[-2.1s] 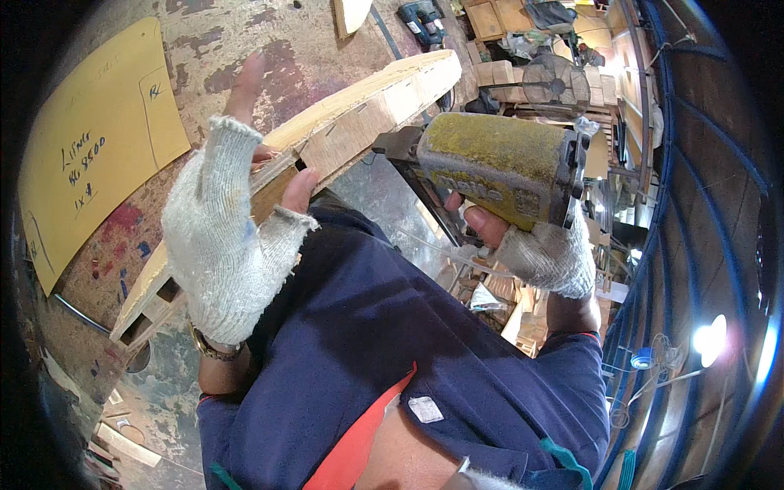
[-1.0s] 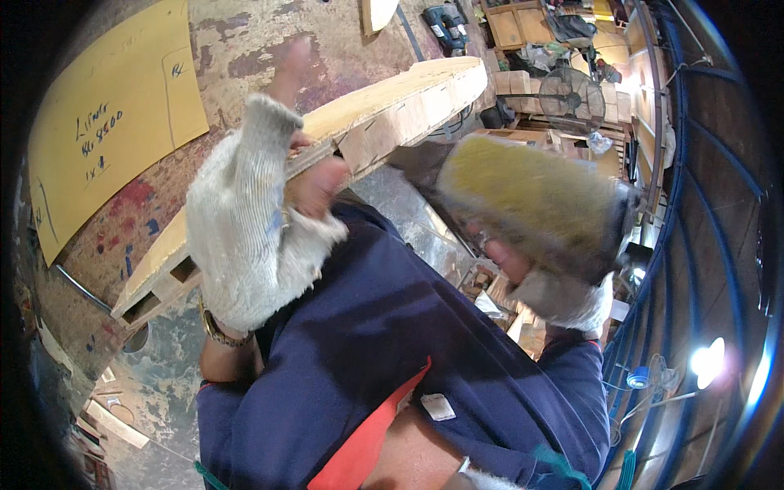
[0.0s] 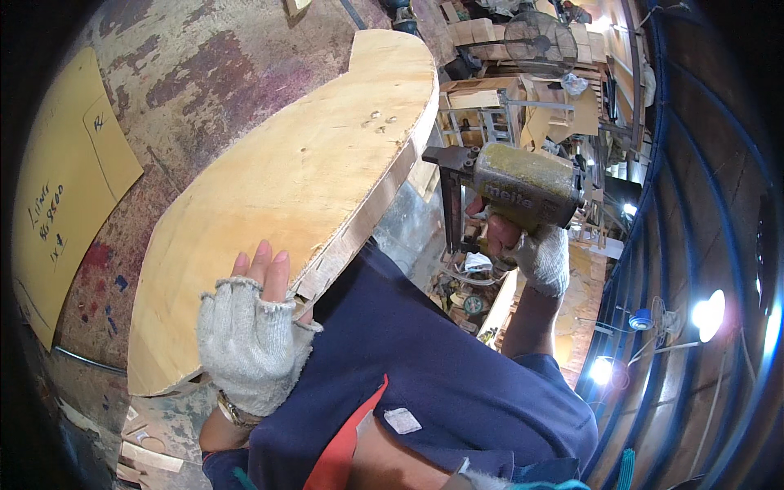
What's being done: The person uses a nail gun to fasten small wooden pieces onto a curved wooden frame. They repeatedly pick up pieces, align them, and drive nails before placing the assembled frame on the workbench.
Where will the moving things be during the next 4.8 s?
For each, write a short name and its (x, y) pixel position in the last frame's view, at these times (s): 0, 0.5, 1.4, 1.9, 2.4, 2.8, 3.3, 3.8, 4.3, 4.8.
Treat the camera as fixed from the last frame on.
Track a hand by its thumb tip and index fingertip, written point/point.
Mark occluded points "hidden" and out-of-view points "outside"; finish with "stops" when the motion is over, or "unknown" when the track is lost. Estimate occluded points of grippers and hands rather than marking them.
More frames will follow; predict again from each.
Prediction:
curved wooden frame: (292, 202) (292, 198) (153, 164) (115, 134) (182, 17) (183, 41) (140, 79) (138, 92) (158, 83) (167, 97)
yellow nail gun: (508, 184) (491, 182) (370, 99) (370, 85) (322, 66) (318, 74) (318, 68) (319, 64) (322, 66) (325, 68)
left hand: (298, 297)/(278, 251) (294, 297)/(261, 245) (166, 385)/(135, 409) (147, 377)/(132, 405) (170, 81)/(121, 97) (169, 180)/(106, 183) (136, 153)/(84, 191) (141, 166)/(87, 189) (158, 195)/(107, 210) (171, 217)/(122, 229)
right hand: (486, 221)/(489, 188) (477, 216)/(480, 181) (364, 106)/(364, 85) (361, 97)/(365, 74) (314, 89)/(313, 64) (307, 101)/(312, 65) (313, 97)/(316, 60) (318, 93)/(323, 56) (318, 92)/(331, 56) (313, 96)/(328, 55)

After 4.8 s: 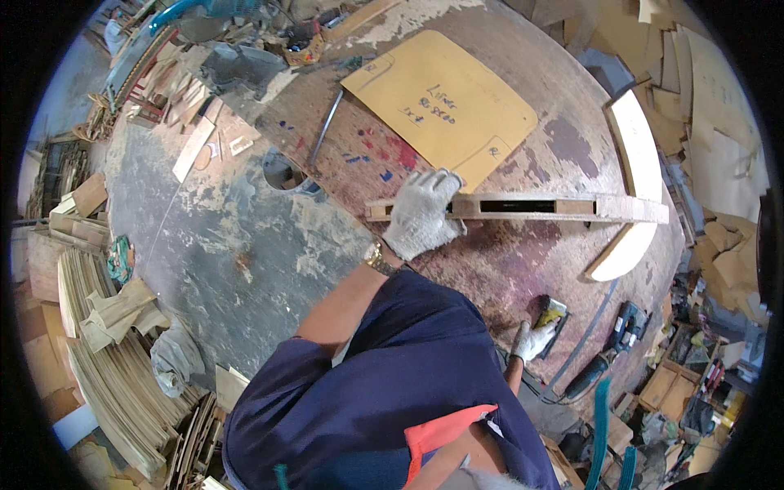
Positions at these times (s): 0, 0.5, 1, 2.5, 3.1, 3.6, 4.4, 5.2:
curved wooden frame: (527, 207) (532, 200) (532, 200) (470, 267) hidden hidden hidden hidden
left hand: (455, 224)/(456, 185) (417, 219)/(417, 182) (401, 221)/(402, 187) (416, 341)/(436, 329) (389, 354)/(398, 339) (379, 405)/(385, 397) (406, 446)/(410, 434) (403, 486)/(403, 482)
right hand: (524, 322)/(559, 318) (517, 322)/(549, 318) (468, 351)/(505, 355) (291, 356)/(287, 370) (278, 331)/(278, 329) (259, 363)/(255, 360) (298, 427)/(294, 421) outside

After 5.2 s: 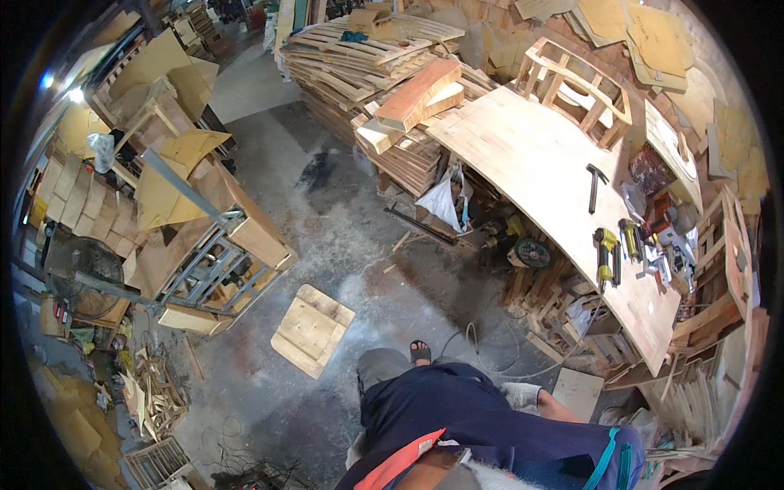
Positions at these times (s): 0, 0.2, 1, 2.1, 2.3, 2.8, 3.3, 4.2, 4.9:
left hand: (367, 431)/(368, 432) (360, 414)/(361, 416) (296, 322)/(297, 327) (323, 226)/(323, 231) (341, 219)/(338, 223) (378, 287)/(380, 298) (407, 419)/(405, 428) outside outside
right hand: (497, 409)/(488, 403) (491, 379)/(480, 370) (402, 256)/(399, 258) (359, 146)/(359, 150) (318, 157)/(314, 161) (313, 303)/(307, 308) (343, 312)/(340, 307) (366, 475)/(364, 470) outside

